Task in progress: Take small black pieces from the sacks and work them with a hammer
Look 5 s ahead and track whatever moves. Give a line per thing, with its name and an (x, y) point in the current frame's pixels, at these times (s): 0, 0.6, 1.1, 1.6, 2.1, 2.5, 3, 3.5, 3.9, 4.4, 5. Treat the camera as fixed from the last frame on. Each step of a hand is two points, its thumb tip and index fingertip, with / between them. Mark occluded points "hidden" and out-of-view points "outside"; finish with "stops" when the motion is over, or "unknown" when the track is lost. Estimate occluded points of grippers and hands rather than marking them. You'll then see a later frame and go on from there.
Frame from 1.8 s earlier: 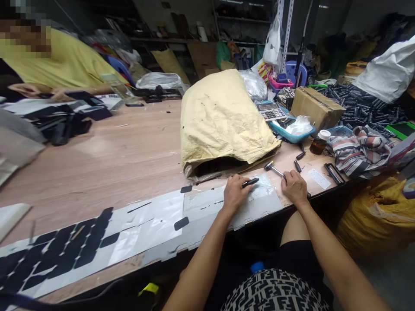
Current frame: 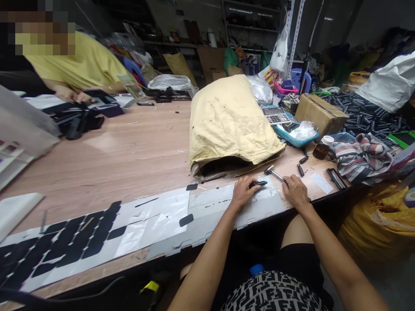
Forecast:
small hammer with black grip: (284, 181) (281, 177) (281, 177) (281, 180) (282, 179) (281, 180) (281, 181) (281, 180) (281, 185) (274, 192) (279, 181)
left hand: (259, 185)/(259, 183) (260, 189)/(263, 186) (260, 188)/(263, 185) (260, 188)/(258, 198) (266, 239)/(266, 241) (250, 198)/(250, 195) (219, 172)/(217, 169) (257, 187)/(257, 182) stops
right hand: (285, 183)/(282, 180) (267, 190)/(264, 189) (271, 187)/(269, 182) (281, 182)/(277, 175) (280, 182)/(278, 175) (280, 182)/(278, 176) (280, 183)/(277, 177) (281, 181)/(279, 178) (281, 187)/(276, 181) (275, 195)/(269, 188) (280, 184)/(276, 179)

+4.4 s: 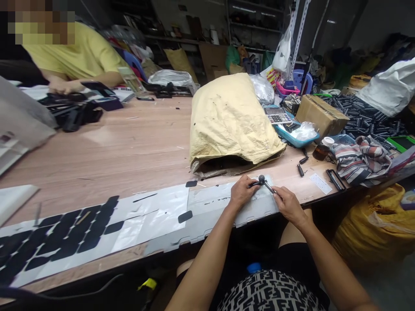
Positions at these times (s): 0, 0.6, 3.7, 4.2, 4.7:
small hammer with black grip: (274, 192) (279, 181) (284, 183) stops
right hand: (275, 194)/(269, 188) (280, 184)/(276, 179) (284, 220)/(281, 225) (292, 230)/(299, 213) (291, 208)/(288, 196)

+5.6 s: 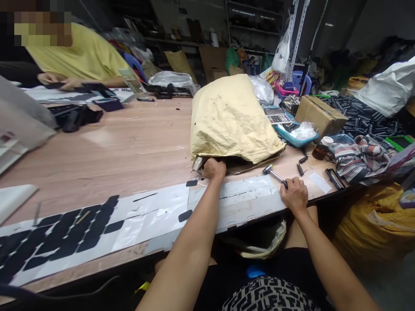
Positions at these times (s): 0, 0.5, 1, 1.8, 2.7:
small hammer with black grip: (283, 181) (282, 182) (282, 181) (280, 193) (277, 183)
left hand: (223, 161)/(219, 163) (223, 162)/(219, 165) (255, 190)/(254, 187) (252, 186)/(253, 183) (252, 186)/(252, 184)
right hand: (284, 185)/(287, 183) (284, 185)/(286, 182) (284, 185)/(286, 183) (280, 200)/(279, 188) (279, 190)/(275, 180)

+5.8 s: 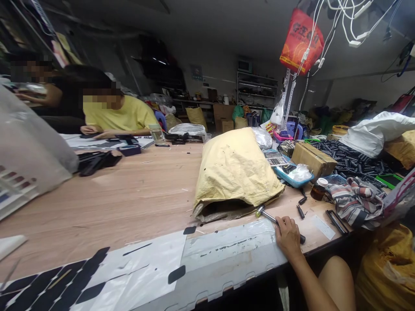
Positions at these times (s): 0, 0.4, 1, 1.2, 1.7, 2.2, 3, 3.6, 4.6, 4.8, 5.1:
small hammer with black grip: (278, 224) (278, 222) (277, 222) (278, 223) (278, 224) (278, 224) (273, 240) (264, 241) (276, 223) stops
right hand: (278, 226)/(276, 218) (277, 226)/(275, 218) (277, 225)/(275, 218) (277, 224)/(275, 218) (276, 226)/(275, 219) (277, 226)/(275, 220) (280, 247)/(273, 231) (272, 244)/(263, 231) (275, 223)/(273, 219) stops

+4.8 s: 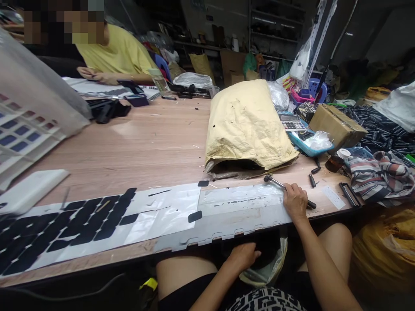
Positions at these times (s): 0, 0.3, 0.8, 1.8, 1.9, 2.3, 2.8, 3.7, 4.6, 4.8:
small hammer with black grip: (287, 190) (287, 190) (286, 190) (285, 198) (285, 198) (278, 199) (289, 189) stops
left hand: (259, 255)/(262, 246) (264, 194)/(265, 194) (248, 166)/(251, 162) (259, 193)/(260, 190) (259, 193)/(260, 189) (259, 193)/(259, 189) (259, 191)/(260, 188) (259, 199)/(260, 197) (262, 196)/(263, 193) (258, 195)/(259, 190)
right hand: (286, 189)/(284, 185) (286, 189)/(284, 186) (286, 190)/(284, 188) (287, 201)/(282, 189) (286, 202)/(281, 190) (280, 202)/(275, 191) (288, 188)/(285, 182) stops

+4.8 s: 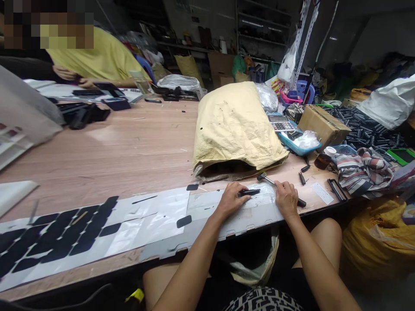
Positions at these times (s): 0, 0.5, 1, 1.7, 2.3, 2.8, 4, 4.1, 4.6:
small hammer with black grip: (279, 187) (273, 198) (266, 201) (276, 187) (277, 187) (276, 187) (270, 199) (269, 198) (274, 187)
small black piece: (250, 193) (249, 191) (248, 191) (252, 231) hidden hidden hidden hidden hidden
left hand: (249, 195)/(249, 190) (249, 194)/(250, 191) (249, 194)/(249, 193) (251, 233)/(254, 228) (248, 205)/(249, 201) (234, 170)/(231, 170) (247, 193)/(249, 190) stops
right hand: (278, 188)/(275, 182) (275, 201)/(269, 191) (269, 202)/(262, 193) (275, 188)/(272, 182) (275, 187)/(272, 182) (276, 187)/(272, 182) (272, 200)/(266, 194) (271, 199)/(264, 193) (275, 187)/(270, 182)

